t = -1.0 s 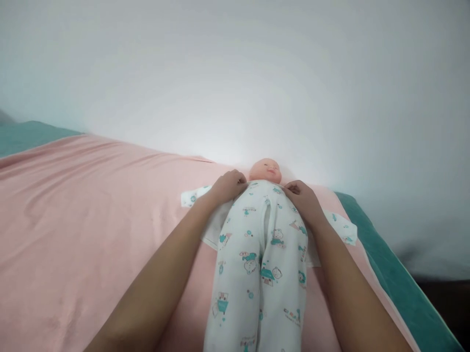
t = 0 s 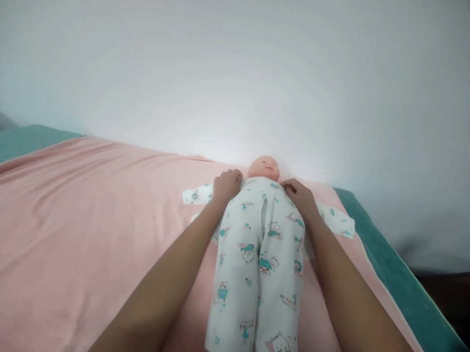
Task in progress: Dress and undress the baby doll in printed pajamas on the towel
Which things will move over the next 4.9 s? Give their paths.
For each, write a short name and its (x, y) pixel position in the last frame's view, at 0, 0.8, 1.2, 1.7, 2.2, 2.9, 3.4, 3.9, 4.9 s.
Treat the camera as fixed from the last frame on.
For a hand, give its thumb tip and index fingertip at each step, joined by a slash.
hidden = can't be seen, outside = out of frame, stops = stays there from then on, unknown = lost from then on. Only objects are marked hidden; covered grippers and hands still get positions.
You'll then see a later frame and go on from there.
white printed pajama pants: (260, 252) (256, 274) stops
left hand: (238, 177)/(240, 179) (235, 216)/(235, 202) (246, 267)/(258, 253) (240, 248)/(245, 245) (206, 265)/(228, 250) (192, 233)/(190, 223) (174, 217)/(179, 218) (173, 216)/(177, 220) (181, 214)/(186, 228)
right hand: (287, 188)/(279, 187) (298, 232)/(296, 214) (284, 263)/(276, 251) (297, 290)/(282, 284) (317, 297)/(303, 297) (308, 277)/(303, 265) (312, 275)/(316, 256) (363, 270)/(362, 254) unknown

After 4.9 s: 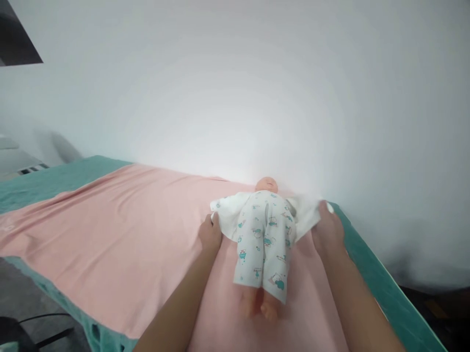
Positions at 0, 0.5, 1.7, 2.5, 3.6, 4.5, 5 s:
white printed pajama shirt: (264, 207) (261, 207) (260, 208) (266, 220) (267, 225) stops
left hand: (215, 213)/(216, 224) (216, 213)/(218, 223) (224, 207)/(229, 215) (266, 189)/(266, 194) (268, 189)/(269, 191) (264, 192)/(268, 192) (264, 191)/(264, 196)

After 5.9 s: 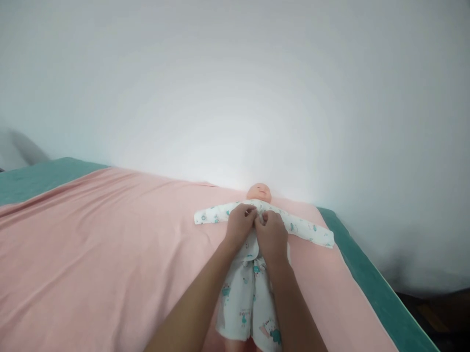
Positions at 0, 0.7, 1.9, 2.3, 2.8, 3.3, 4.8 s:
left hand: (255, 210)/(258, 209) (259, 212)/(261, 214) (256, 216)/(255, 212) (253, 228)/(256, 228) (256, 233)/(258, 234) (255, 232)/(257, 233) (253, 233)/(251, 232)
right hand: (260, 215)/(261, 218) (263, 217)/(260, 214) (258, 221)/(263, 206) (262, 234)/(260, 232) (261, 234)/(260, 237) (260, 235)/(258, 231) (254, 240)/(255, 230)

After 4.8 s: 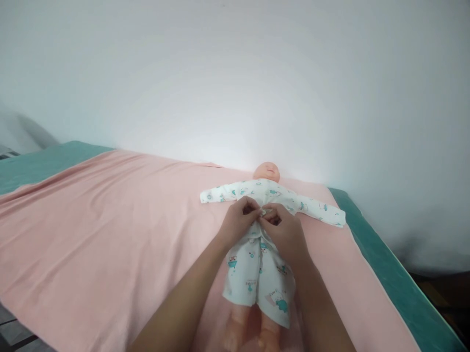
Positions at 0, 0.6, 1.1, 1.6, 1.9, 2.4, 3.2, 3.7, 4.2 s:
left hand: (261, 211)/(258, 210) (245, 214)/(247, 213) (231, 241)/(231, 233) (228, 241)/(223, 245) (227, 242)/(222, 244) (229, 240)/(224, 242) (229, 239)/(223, 242) (205, 210)/(206, 206) (204, 191)/(203, 194)
right hand: (262, 218)/(262, 209) (270, 222)/(269, 218) (299, 262)/(293, 241) (298, 257)/(296, 253) (300, 262)/(300, 259) (297, 260)/(297, 254) (303, 265)/(299, 256) (321, 250)/(312, 237) (336, 209)/(339, 211)

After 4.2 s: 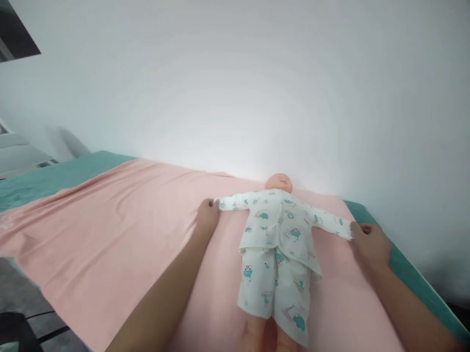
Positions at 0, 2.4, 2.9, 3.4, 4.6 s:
white printed pajama pants: (275, 275) (275, 275) (275, 275) (275, 275) (275, 286)
left hand: (218, 200)/(216, 203) (234, 204)/(228, 192) (231, 209)/(223, 197) (228, 215)/(222, 201) (230, 318)/(226, 320)
right hand: (353, 223)/(356, 226) (333, 222)/(331, 216) (336, 229)/(341, 221) unknown

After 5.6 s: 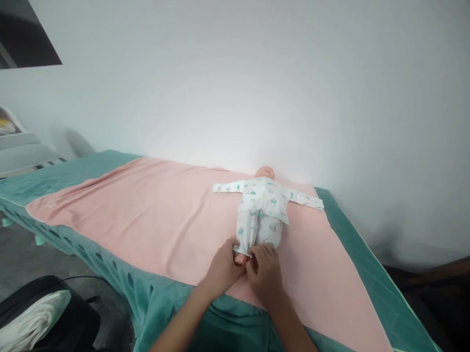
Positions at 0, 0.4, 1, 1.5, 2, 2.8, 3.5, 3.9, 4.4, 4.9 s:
left hand: (245, 263)/(237, 244) (244, 261)/(234, 245) (239, 256)/(240, 255) (234, 257)/(235, 245) (232, 254)/(235, 252) (266, 251)/(271, 246) (254, 253)/(258, 256) (258, 263)/(262, 269) (256, 267)/(265, 264) (256, 271)/(266, 261)
right hand: (253, 258)/(249, 259) (254, 258)/(249, 260) (252, 258)/(248, 261) (253, 257)/(250, 250) (261, 256)/(260, 246) (278, 256)/(275, 253) (277, 270)/(277, 269) (276, 272)/(281, 275) (271, 273)/(273, 271) (270, 275)/(267, 269)

